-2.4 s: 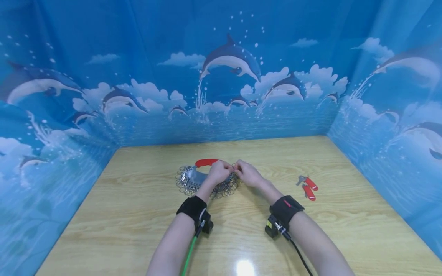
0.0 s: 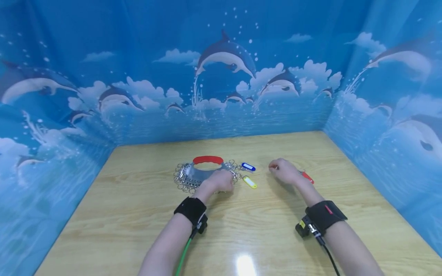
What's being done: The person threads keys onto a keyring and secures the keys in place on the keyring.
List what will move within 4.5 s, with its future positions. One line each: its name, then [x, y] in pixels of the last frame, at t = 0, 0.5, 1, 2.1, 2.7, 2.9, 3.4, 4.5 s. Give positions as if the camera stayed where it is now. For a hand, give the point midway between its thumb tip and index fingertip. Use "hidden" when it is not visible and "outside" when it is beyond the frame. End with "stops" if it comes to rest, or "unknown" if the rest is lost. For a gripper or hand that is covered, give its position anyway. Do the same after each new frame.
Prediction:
key with red tag: [308, 178] [308, 178] [306, 179] [295, 161] [286, 164] [285, 164] [281, 164] [237, 176]
left hand: [227, 188] [224, 177] [223, 178] [222, 175] [226, 175] [226, 175] [224, 177] [222, 179]
right hand: [269, 168] [305, 167] [303, 174] [295, 155] [287, 156] [286, 157] [281, 159] [234, 170]

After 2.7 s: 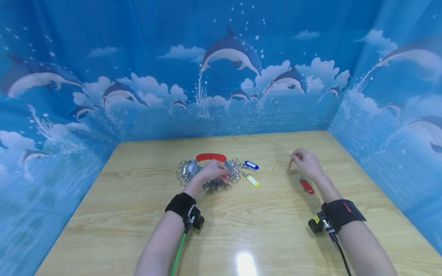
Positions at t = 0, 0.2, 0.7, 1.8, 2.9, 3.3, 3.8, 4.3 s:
key with red tag: [291, 163] [290, 164] [285, 164] [240, 175] [237, 178] stops
right hand: [291, 156] [290, 156] [285, 158] [238, 168] [232, 170] stops

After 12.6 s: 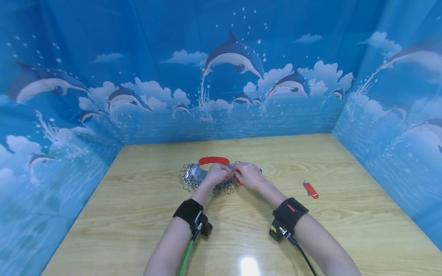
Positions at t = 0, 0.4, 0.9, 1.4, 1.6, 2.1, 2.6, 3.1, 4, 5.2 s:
key with red tag: [238, 180] [240, 180] [240, 180] [239, 180] [239, 180] [241, 180] [240, 180] [239, 179] [248, 192] [242, 195]
left hand: [230, 176] [231, 178] [232, 175] [232, 175] [232, 175] [232, 176] [232, 175] [231, 173] [222, 189] [220, 188]
right hand: [233, 173] [234, 172] [234, 172] [234, 173] [233, 173] [235, 171] [234, 172] [233, 171] [239, 184] [305, 181]

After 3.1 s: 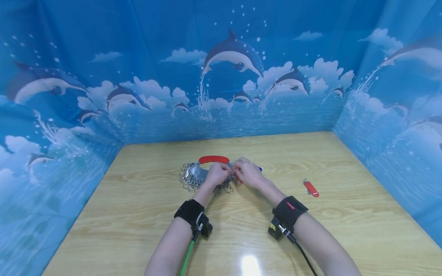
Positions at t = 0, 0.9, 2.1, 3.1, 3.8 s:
key with red tag: [238, 178] [248, 192] [241, 195] stops
key with red tag: [311, 189] [311, 189] [311, 189] [308, 187] [289, 168]
left hand: [231, 172] [222, 188] [220, 187] [219, 180] [223, 180]
right hand: [233, 170] [238, 184] [305, 180] [306, 179] [295, 165]

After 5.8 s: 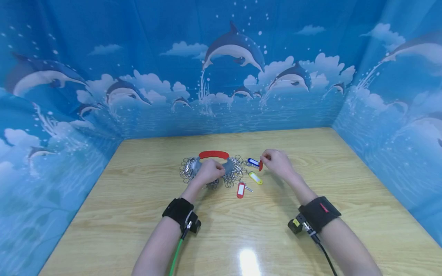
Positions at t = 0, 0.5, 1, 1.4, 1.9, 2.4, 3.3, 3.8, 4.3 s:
key with red tag: [261, 164] [240, 171] [232, 176] stops
right hand: [260, 160] [239, 168] [229, 171] [226, 170] stops

